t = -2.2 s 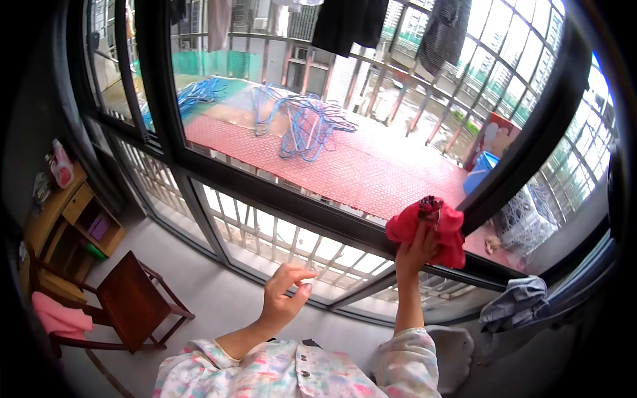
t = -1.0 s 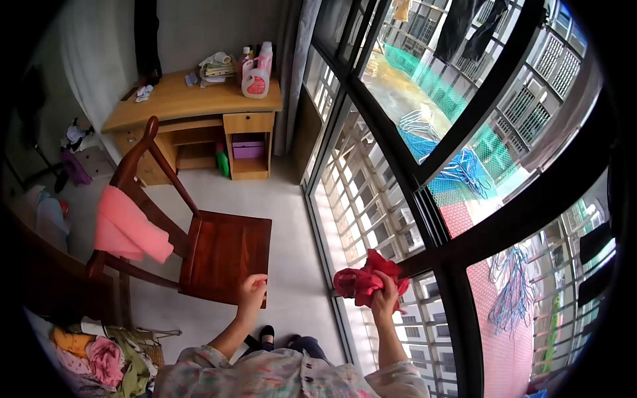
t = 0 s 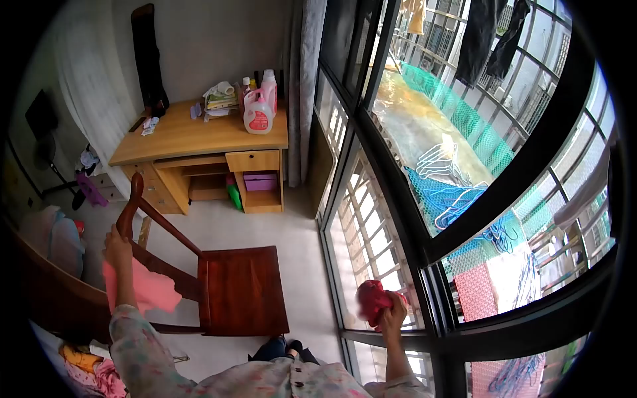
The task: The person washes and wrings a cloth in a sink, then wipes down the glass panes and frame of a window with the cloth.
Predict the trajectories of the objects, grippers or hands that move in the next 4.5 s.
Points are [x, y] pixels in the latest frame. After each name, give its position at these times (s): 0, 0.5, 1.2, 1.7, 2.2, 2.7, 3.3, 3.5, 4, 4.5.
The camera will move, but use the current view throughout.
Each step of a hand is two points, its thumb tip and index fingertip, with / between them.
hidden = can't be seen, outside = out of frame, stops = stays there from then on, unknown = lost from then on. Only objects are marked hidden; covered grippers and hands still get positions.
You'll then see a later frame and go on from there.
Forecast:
red cloth: [378, 302] [370, 290] [393, 269] [390, 258] [376, 242] [371, 238] [340, 109] [325, 44] outside hidden
dark wooden chair: [219, 291] [244, 277] [248, 269] [248, 256] [243, 235] [243, 235] hidden hidden hidden hidden
left hand: [123, 240]/[113, 225] [155, 221]/[148, 218] [159, 209]/[153, 204] [161, 216]/[152, 207] [164, 214]/[150, 198] [180, 201]/[165, 192] [306, 114]/[311, 104] [330, 57]/[336, 49] outside unknown
right hand: [388, 308]/[387, 292] [389, 289]/[388, 277] [408, 264]/[409, 249] [410, 249]/[410, 241] [401, 245]/[405, 239] [399, 248]/[399, 235] [348, 107]/[352, 115] [335, 25]/[345, 32] outside unknown

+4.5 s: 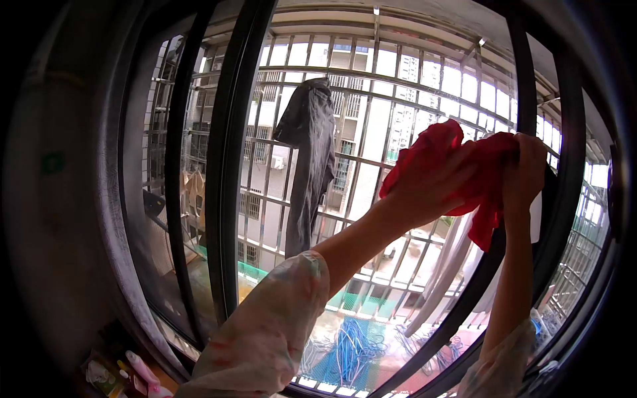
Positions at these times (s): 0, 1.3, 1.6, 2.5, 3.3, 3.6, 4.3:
red cloth: [463, 171] [349, 27] [443, 54] [382, 112] [296, 247] [327, 284] hidden
left hand: [459, 198]/[472, 168] [335, 50]/[329, 23] [453, 72]/[452, 50] [358, 127]/[366, 99] [284, 291]/[279, 272] [308, 305]/[317, 287] unknown
right hand: [514, 146]/[516, 135] [368, 31]/[364, 20] [475, 59]/[478, 42] [405, 143]/[408, 110] [298, 261]/[279, 243] [351, 296]/[330, 284] unknown

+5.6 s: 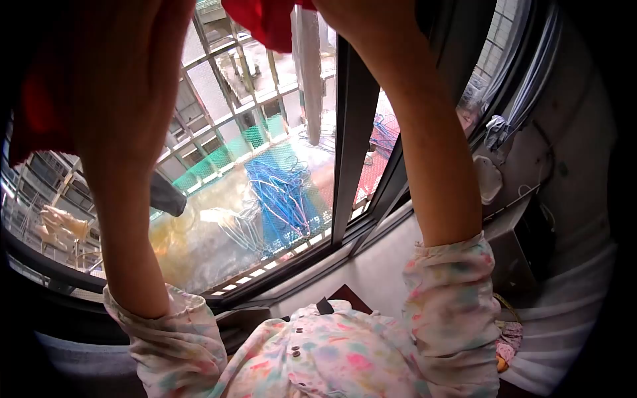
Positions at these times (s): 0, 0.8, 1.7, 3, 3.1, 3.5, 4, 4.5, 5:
red cloth: hidden [293, 218] [50, 207] hidden hidden hidden [69, 272] outside hidden

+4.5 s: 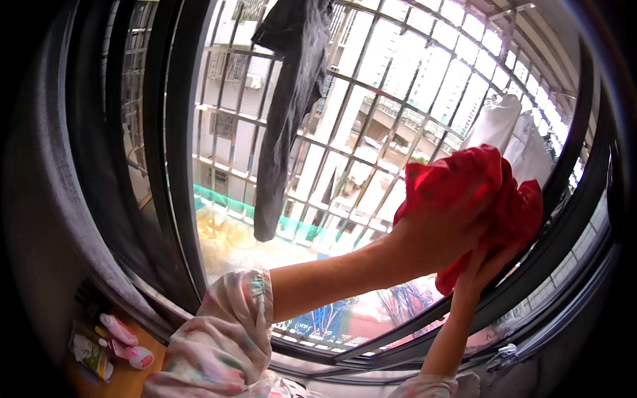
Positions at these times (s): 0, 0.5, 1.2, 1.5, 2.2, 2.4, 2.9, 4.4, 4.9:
red cloth: [478, 199] outside [534, 9] [546, 76] [400, 106] [302, 41] [515, 118] [514, 62] [253, 183]
left hand: [466, 232]/[484, 215] [303, 61]/[300, 19] [517, 27]/[520, 3] [532, 124]/[549, 102] [339, 193]/[359, 161] [265, 150]/[254, 114] [502, 174]/[531, 138] [444, 17]/outside [242, 232]/[212, 209]
right hand: [482, 232]/[521, 214] outside [551, 49]/[556, 26] [552, 121]/[569, 94] [360, 164]/[397, 76] [269, 102]/[269, 28] [526, 143]/[555, 106] [499, 47]/[517, 17] [255, 217]/[242, 195]

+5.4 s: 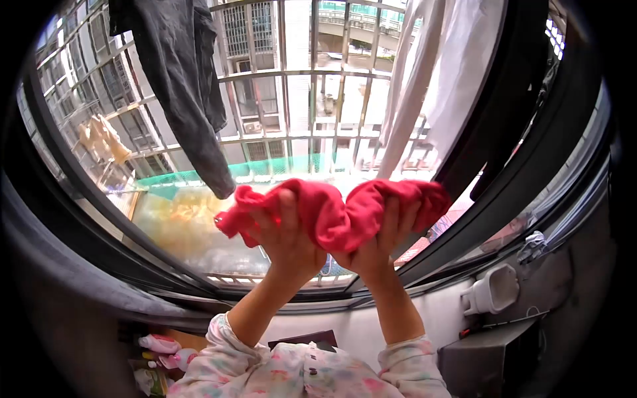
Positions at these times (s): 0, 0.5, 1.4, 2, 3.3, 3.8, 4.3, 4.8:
red cloth: [333, 214] [292, 273] [229, 267] [335, 263] [391, 239] [368, 273] [534, 12] [435, 199]
left hand: [329, 225]/[315, 194] [279, 278]/[284, 271] [233, 263]/[206, 260] [341, 273]/[338, 251] [381, 256]/[392, 216] [362, 284]/[372, 277] unknown
right hand: [322, 240]/[352, 210] [293, 279]/[327, 264] [235, 281]/[216, 275] [328, 270]/[344, 257] [385, 248]/[424, 248] [361, 280]/[382, 274] [528, 68]/[563, 36] [418, 215]/[460, 185]

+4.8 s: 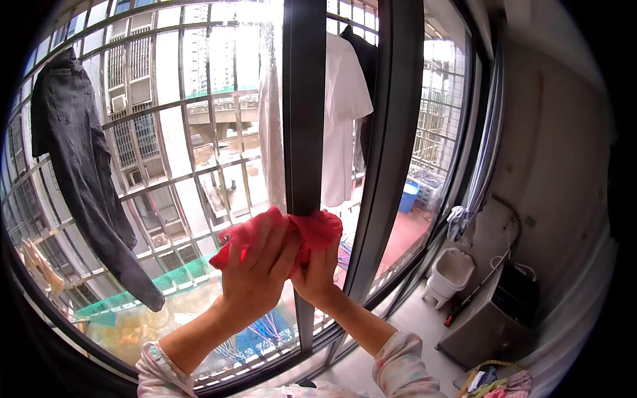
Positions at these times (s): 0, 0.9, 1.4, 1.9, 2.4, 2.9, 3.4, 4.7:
red cloth: [289, 237] [351, 181] [399, 55] [381, 211] [363, 276] [310, 271] [292, 332] [176, 331]
left hand: [284, 254]/[291, 230] [341, 205]/[352, 180] [400, 66]/[389, 44] [374, 235]/[366, 219] [352, 296]/[352, 286] [283, 303]/[283, 286] [284, 348]/[284, 341] [183, 350]/[162, 336]
right hand: [288, 254]/[302, 219] [355, 195]/[370, 163] [404, 25]/[408, 9] [377, 215]/[379, 203] [360, 279]/[361, 271] [305, 277]/[323, 256] [282, 333]/[310, 312] [181, 340]/[173, 326]

